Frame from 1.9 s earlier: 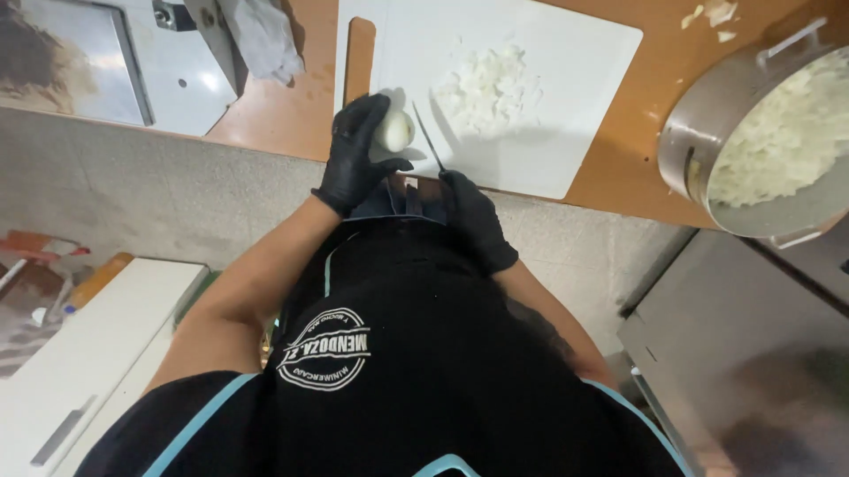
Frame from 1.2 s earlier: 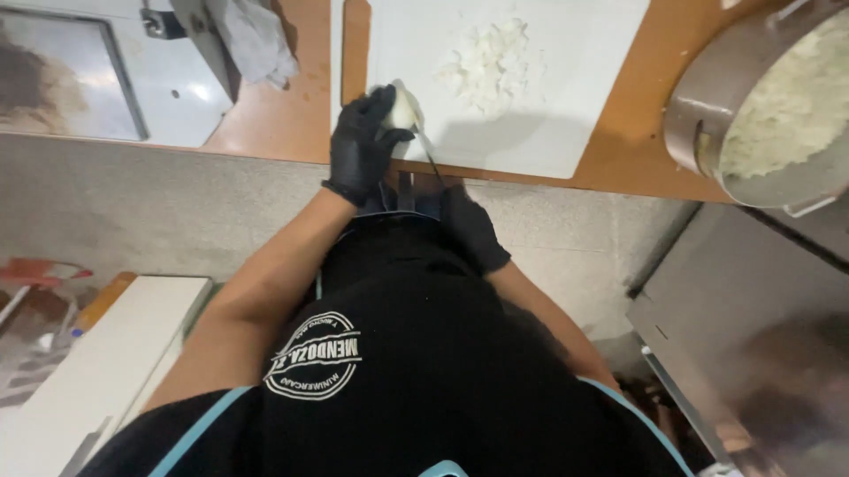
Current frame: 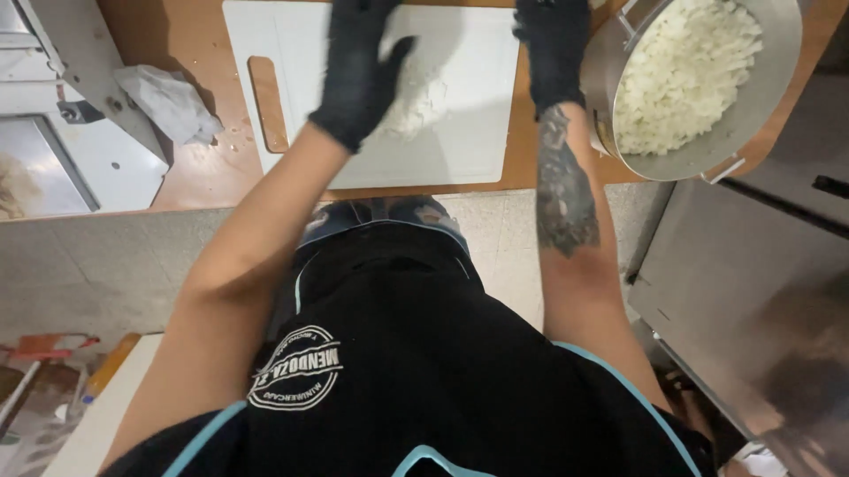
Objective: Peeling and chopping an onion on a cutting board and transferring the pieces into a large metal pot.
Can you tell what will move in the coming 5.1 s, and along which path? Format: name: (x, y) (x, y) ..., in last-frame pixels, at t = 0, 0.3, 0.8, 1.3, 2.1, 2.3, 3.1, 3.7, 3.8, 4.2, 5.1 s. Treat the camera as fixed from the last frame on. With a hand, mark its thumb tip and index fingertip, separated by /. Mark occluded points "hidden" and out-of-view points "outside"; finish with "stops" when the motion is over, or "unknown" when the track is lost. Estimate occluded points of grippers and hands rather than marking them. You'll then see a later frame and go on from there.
small black-handled knife: (439, 141) (451, 128) (385, 142) (376, 132) (371, 132) (370, 137) (375, 163) (372, 123) (369, 119) (361, 123) (371, 194)
peeled white onion: (319, 145) (318, 144) (342, 120) (342, 118) (351, 113) (358, 115) (359, 110) stops
left hand: (409, 39)/outside (344, 152)/(306, 113) (344, 138)/(335, 116) (341, 135)/(344, 117) (351, 93)/(333, 46) (350, 84)/(330, 34) (339, 120)/(360, 100) (340, 119)/(342, 83) (340, 117)/(341, 83) (339, 117)/(340, 84) (356, 115)/(333, 74)
right hand: (512, 18)/(530, 18) (467, 159)/(455, 134) (394, 169)/(405, 172) (386, 159)/(392, 143) (373, 146)/(385, 128) (376, 146)/(380, 129) (389, 190)/(389, 180) (396, 160)/(383, 131) (393, 160)/(380, 130) (379, 155)/(368, 149) (383, 211)/(384, 209)

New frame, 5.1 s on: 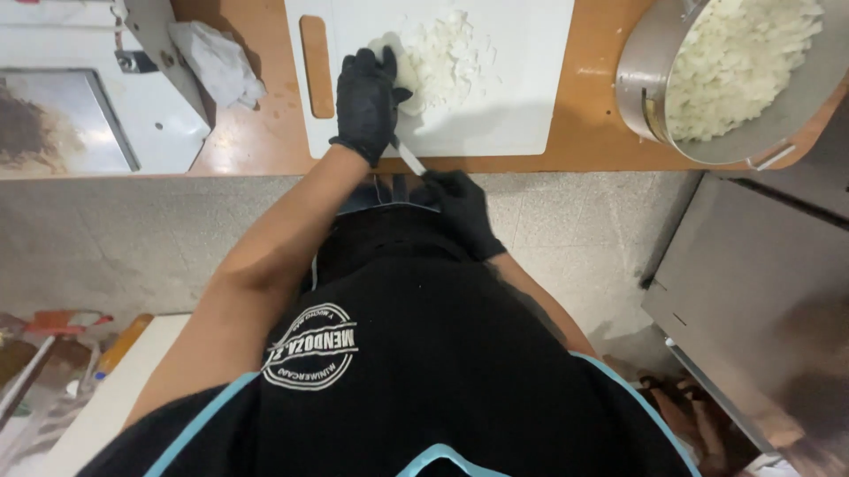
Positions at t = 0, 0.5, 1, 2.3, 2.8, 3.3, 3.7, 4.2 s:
small black-handled knife: (415, 164) (440, 115) (422, 106) (419, 93) (415, 99) (416, 90) (434, 124) (431, 122)
left hand: (399, 88)/(382, 43) (421, 109)/(399, 42) (408, 100)/(395, 51) (392, 93)/(396, 58) (388, 89)/(389, 54) (387, 90)/(396, 55) (386, 93)/(391, 55) (385, 96)/(391, 58)
right hand: (426, 181)/(426, 181) (449, 156)/(453, 121) (455, 163)/(432, 118) (437, 150)/(424, 109) (430, 153)/(425, 105) (422, 158)/(426, 103) (442, 181)/(439, 135) (432, 184)/(437, 135)

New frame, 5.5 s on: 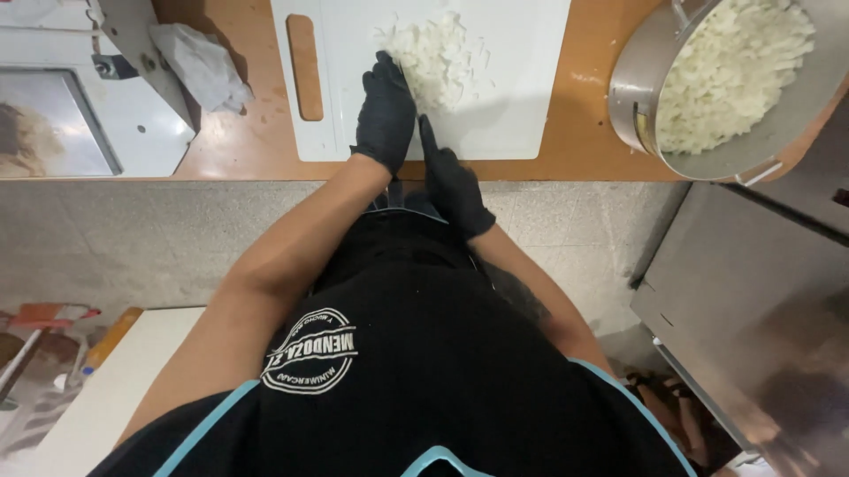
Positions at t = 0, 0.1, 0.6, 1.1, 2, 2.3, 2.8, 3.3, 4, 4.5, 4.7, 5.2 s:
small black-handled knife: (417, 111) (410, 93) (418, 112) (415, 112) (427, 132) (402, 81) (399, 80) (405, 77) (413, 129) (408, 108) (407, 109) (401, 89)
left hand: (386, 95)/(392, 57) (387, 95)/(392, 58) (387, 94)/(393, 62) (386, 97)/(392, 62) (379, 93)/(382, 59) (378, 90)/(382, 59) (396, 88)/(380, 62) (399, 88)/(384, 66) (376, 85)/(377, 61) (381, 92)/(378, 61) (380, 88)/(382, 66) (381, 89)/(380, 69)
right hand: (428, 165)/(423, 122) (434, 152)/(418, 110) (448, 174)/(428, 131) (442, 163)/(421, 123) (441, 184)/(431, 141) (431, 145)/(414, 100) (426, 148)/(415, 114) (430, 145)/(417, 115) (415, 189)/(424, 136) (437, 161)/(414, 117) (418, 169)/(415, 119) (427, 153)/(410, 106)

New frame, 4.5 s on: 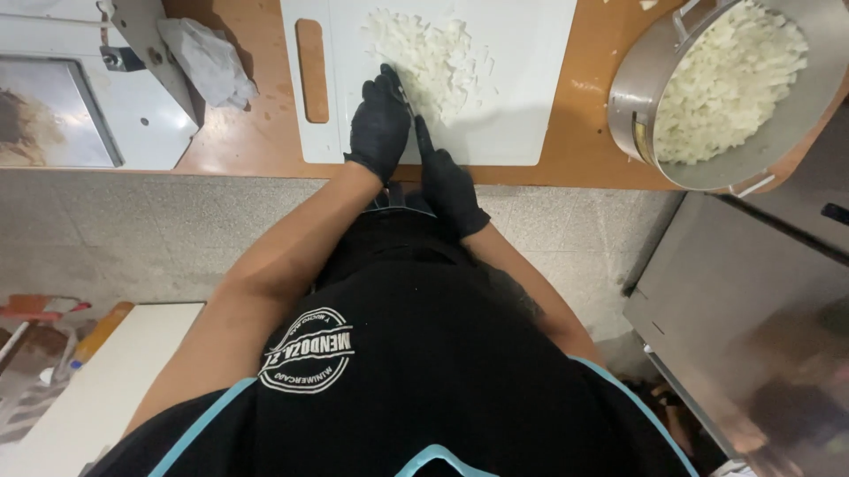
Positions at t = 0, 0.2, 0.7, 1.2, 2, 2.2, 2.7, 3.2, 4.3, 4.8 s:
small black-handled knife: (413, 113) (411, 114) (406, 93) (405, 95) (413, 117) (408, 109) (419, 100) (420, 122) (434, 112) (447, 85)
pile of chopped onion: (431, 62) (431, 62) (431, 62) (431, 62) (431, 62) (431, 62) (431, 62) (431, 62) (424, 83) (421, 88)
left hand: (386, 96)/(385, 66) (385, 92)/(388, 71) (386, 93)/(386, 74) (387, 91)/(388, 79) (375, 89)/(377, 70) (383, 84)/(382, 83) (403, 116)/(392, 58) (379, 104)/(376, 83) (406, 116)/(414, 95) (383, 53)/(395, 27)
right hand: (439, 165)/(418, 122) (420, 172)/(419, 124) (430, 157)/(415, 111) (436, 156)/(414, 113) (429, 173)/(420, 125) (436, 161)/(415, 120) (442, 148)/(424, 111) (442, 171)/(423, 130) (446, 158)/(438, 117) (466, 137)/(451, 96)

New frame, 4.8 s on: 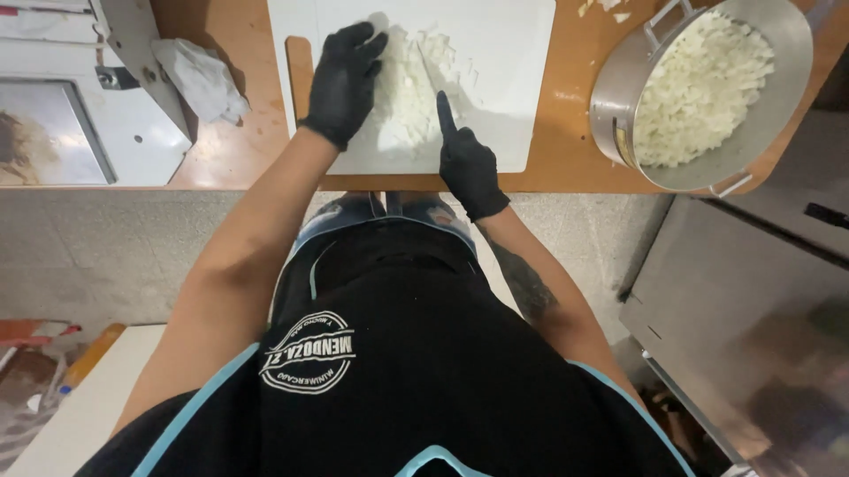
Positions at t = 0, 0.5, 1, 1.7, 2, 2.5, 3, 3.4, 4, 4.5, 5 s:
white plastic cutting board: (411, 83) (411, 83) (411, 83) (411, 83) (411, 83) (411, 83) (411, 83) (405, 85) (637, 89) (717, 101) (701, 113)
small black-handled knife: (436, 89) (424, 71) (426, 68) (459, 81) (475, 119) (484, 137) (565, 57) (565, 57) hidden hidden hidden
pile of chopped onion: (411, 90) (423, 80) (423, 80) (429, 81) (424, 65) (424, 74) (414, 78) (415, 80) (680, 107) (795, 126) (815, 105)
left hand: (373, 57)/(385, 31) (395, 32)/(391, 32) (403, 38)/(408, 30) (389, 50)/(423, 22) (410, 134)/(480, 102) (392, 91)/(410, 44) (305, 114)/(261, 105) (290, 110)/(298, 119) (481, 127)/(483, 107) (577, 144)/(575, 133) (571, 202)/(564, 179)
right hand: (456, 138)/(441, 97) (443, 122)/(433, 73) (458, 116)/(433, 75) (470, 131)/(469, 85) (481, 135)/(491, 126) (507, 152)/(492, 162) (512, 143)/(539, 125) (513, 128)/(519, 130) (622, 159)/(713, 123) (604, 185)/(673, 110) (743, 157)/(795, 80)

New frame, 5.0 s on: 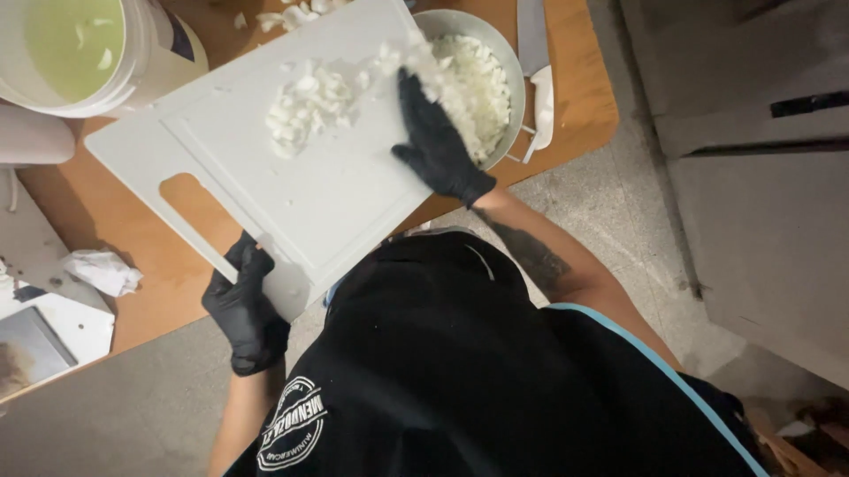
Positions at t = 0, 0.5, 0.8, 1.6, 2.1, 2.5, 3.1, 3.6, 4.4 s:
white plastic cutting board: (292, 146) (276, 148) (296, 132) (270, 145) (303, 97) (222, 121) (287, 80) (236, 104) (319, 51)
pile of chopped onion: (338, 101) (299, 109) (325, 100) (458, 144) stops
left hand: (262, 251)/(254, 236) (250, 252)/(238, 235) (260, 259)/(267, 271) (258, 258)/(237, 239) (277, 236)/(263, 240) (229, 242)/(203, 220) (270, 203)/(260, 221) (234, 223)/(224, 223) (236, 106)/(216, 78)
right hand: (392, 150)/(403, 77) (316, 216)/(322, 116) (209, 276)/(163, 166) (414, 62)/(446, 18) (247, 261)/(219, 157) (404, 75)/(436, 20) (285, 283)/(240, 166) (435, 87)/(476, 34) (391, 200)/(364, 158)

